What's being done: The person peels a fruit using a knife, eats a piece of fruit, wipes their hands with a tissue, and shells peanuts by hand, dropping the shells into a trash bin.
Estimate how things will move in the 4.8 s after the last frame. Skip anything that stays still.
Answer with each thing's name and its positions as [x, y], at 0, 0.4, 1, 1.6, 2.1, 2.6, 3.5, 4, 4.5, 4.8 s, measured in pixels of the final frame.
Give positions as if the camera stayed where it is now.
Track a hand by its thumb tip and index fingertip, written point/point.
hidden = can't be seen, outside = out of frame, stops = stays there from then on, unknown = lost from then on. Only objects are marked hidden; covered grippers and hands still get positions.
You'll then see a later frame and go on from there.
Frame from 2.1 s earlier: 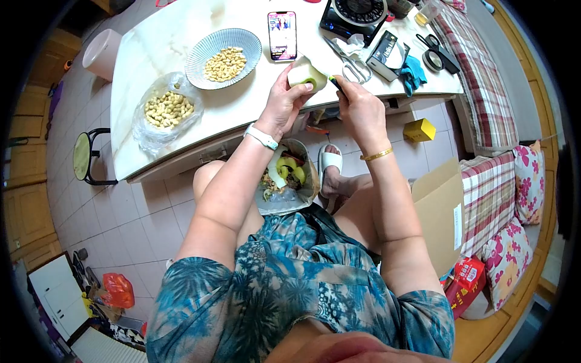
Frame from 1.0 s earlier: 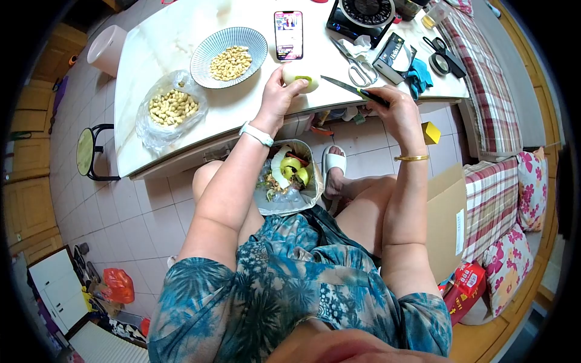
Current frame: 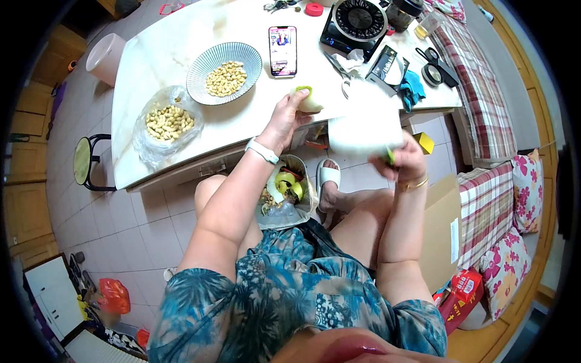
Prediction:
peeled pear: [309, 101] [308, 99] [325, 94] [327, 74] [319, 75] stops
pear slice: [363, 123] [364, 315] [360, 333] [360, 333] [360, 333] [316, 346] [301, 298] [309, 296] stops
knife with green and black handle: [389, 154] [377, 235] [397, 90] [379, 87] [357, 81] [326, 68] [340, 76] [333, 82] [316, 81] [315, 81]
left hand: [305, 90]/[311, 93] [311, 91]/[311, 94] [330, 86]/[309, 84] [332, 71]/[310, 66] [269, 360]/[389, 283] [204, 349]/[304, 318] [181, 302]/[279, 251] [228, 307]/[284, 256] [230, 314]/[277, 257] [214, 320]/[269, 256]
right hand: [398, 157]/[372, 155] [394, 229]/[360, 233] [382, 106]/[362, 103] [369, 93]/[361, 93] [362, 87]/[357, 85] [347, 75]/[350, 73] [358, 84]/[362, 79] [353, 94]/[355, 87] [342, 93]/[339, 83] [342, 90]/[339, 82]

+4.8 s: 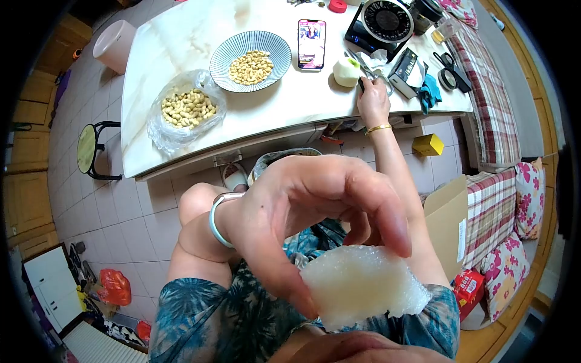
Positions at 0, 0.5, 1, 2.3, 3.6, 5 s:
pear slice: [363, 286] [360, 279] [352, 278] [353, 276] hidden hidden
white tissue: [377, 60] [377, 60] [377, 60] [382, 52] [331, 85] [288, 106]
left hand: [344, 320]/[384, 245] [335, 308]/[375, 233] [336, 297]/[365, 230] [326, 292]/[363, 225] [297, 118]/[294, 87] [279, 104]/[291, 88]
right hand: [368, 88]/[364, 80] [347, 79]/[353, 59] [345, 78]/[352, 60] [388, 56]/[389, 55] [344, 96]/[340, 85] [294, 128]/[304, 94]

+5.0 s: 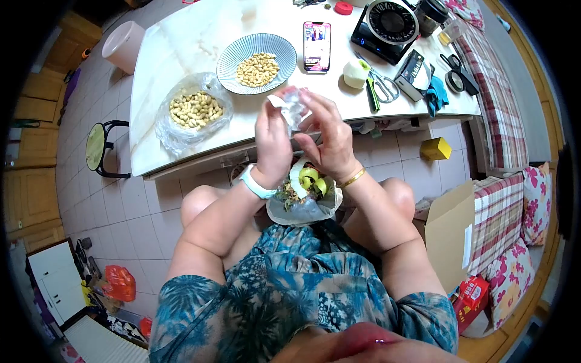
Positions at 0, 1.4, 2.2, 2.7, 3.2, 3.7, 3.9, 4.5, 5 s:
white tissue: [290, 108] hidden [312, 134] [326, 109] [307, 121] [334, 94] [320, 121] [299, 120] [312, 119]
left hand: [282, 106]/[294, 90] [273, 94]/[323, 97] [325, 160]/[318, 155] [321, 124]/[323, 102] [294, 104]/[297, 103] [275, 93]/[274, 83] [319, 134]/[312, 106] [283, 105]/[306, 106] [316, 133]/[316, 118]
right hand: [296, 130]/[306, 96] [303, 119]/[296, 100] [304, 144]/[303, 128] [342, 112]/[331, 98] [313, 118]/[314, 96] [358, 95]/[356, 96] [321, 118]/[305, 127] [291, 141]/[299, 121] [298, 141]/[305, 99]

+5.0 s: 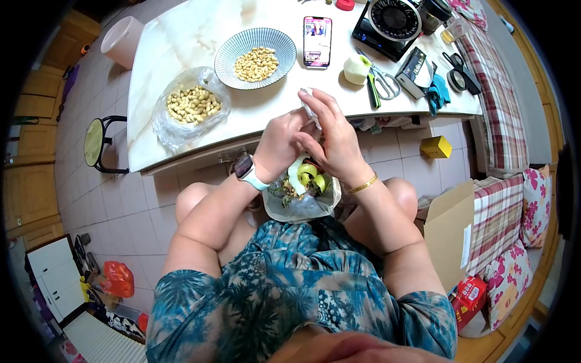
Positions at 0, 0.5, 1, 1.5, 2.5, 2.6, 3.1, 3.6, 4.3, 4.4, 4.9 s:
white tissue: [310, 115] [351, 91] [420, 65] [416, 50] stops
peanut pod: hidden hidden hidden hidden hidden hidden hidden [188, 73] [276, 81] [275, 81] [278, 77]
left hand: [315, 129]/[315, 114] [326, 125]/[341, 115] [327, 158]/[334, 142] [323, 161]/[327, 147] [206, 98]/[205, 91] [207, 99]/[208, 93] [207, 96]/[204, 94] [184, 74]/[183, 72] [267, 78]/[275, 77] [266, 76]/[274, 74] [270, 75]/[275, 71]
right hand: [296, 137]/[304, 94] [361, 96]/[359, 82] [427, 63]/[427, 59] [415, 51]/[418, 51] [278, 110]/[273, 85] [275, 104]/[269, 79] [281, 114]/[277, 94] [275, 107]/[272, 89] [277, 87]/[282, 77] [276, 88]/[280, 76] [279, 83]/[284, 77]

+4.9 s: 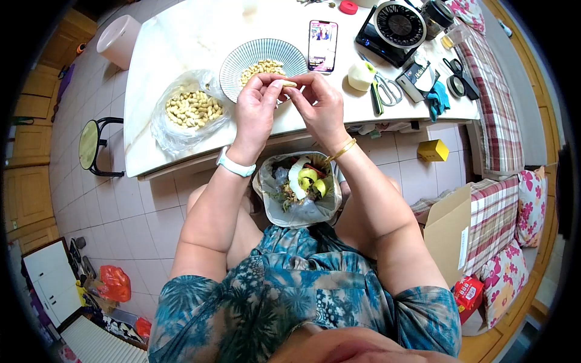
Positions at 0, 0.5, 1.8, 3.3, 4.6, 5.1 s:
peanut pod: [288, 83] [292, 82] [301, 94] hidden hidden hidden
left hand: [280, 81]/[285, 77] [285, 84]/[292, 80] [299, 92]/[303, 91] [302, 98]/[302, 78] [299, 97]/[304, 82] [300, 100]/[307, 83]
right hand: [288, 90]/[294, 83] [293, 86]/[296, 79] [298, 99]/[301, 93] [297, 108]/[300, 100] [298, 109]/[298, 98] [299, 114]/[299, 105]

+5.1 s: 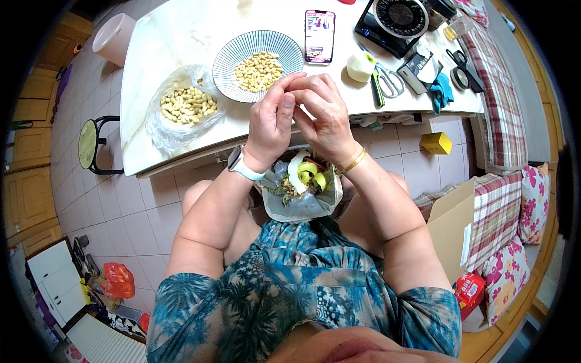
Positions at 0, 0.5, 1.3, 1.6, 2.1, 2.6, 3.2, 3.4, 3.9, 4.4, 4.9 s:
peanut pod: hidden hidden hidden hidden hidden hidden [296, 91] [296, 88] [306, 77] [304, 82] [303, 81]
left hand: [292, 94]/[301, 76] [289, 91]/[293, 74] [297, 89]/[298, 69] [299, 90]/[299, 72] [296, 92]/[302, 76] [296, 88]/[295, 67] [307, 96]/[302, 72] [305, 93]/[302, 72] [300, 91]/[299, 72] stops
right hand: [293, 108]/[292, 99] [291, 105]/[293, 92] [296, 100]/[297, 90] [296, 102]/[296, 91] [295, 103]/[294, 92] [296, 98]/[297, 88] [299, 101]/[300, 88] [299, 98]/[301, 87] [303, 83]/[304, 74] [306, 82]/[303, 77] [304, 83]/[302, 78]

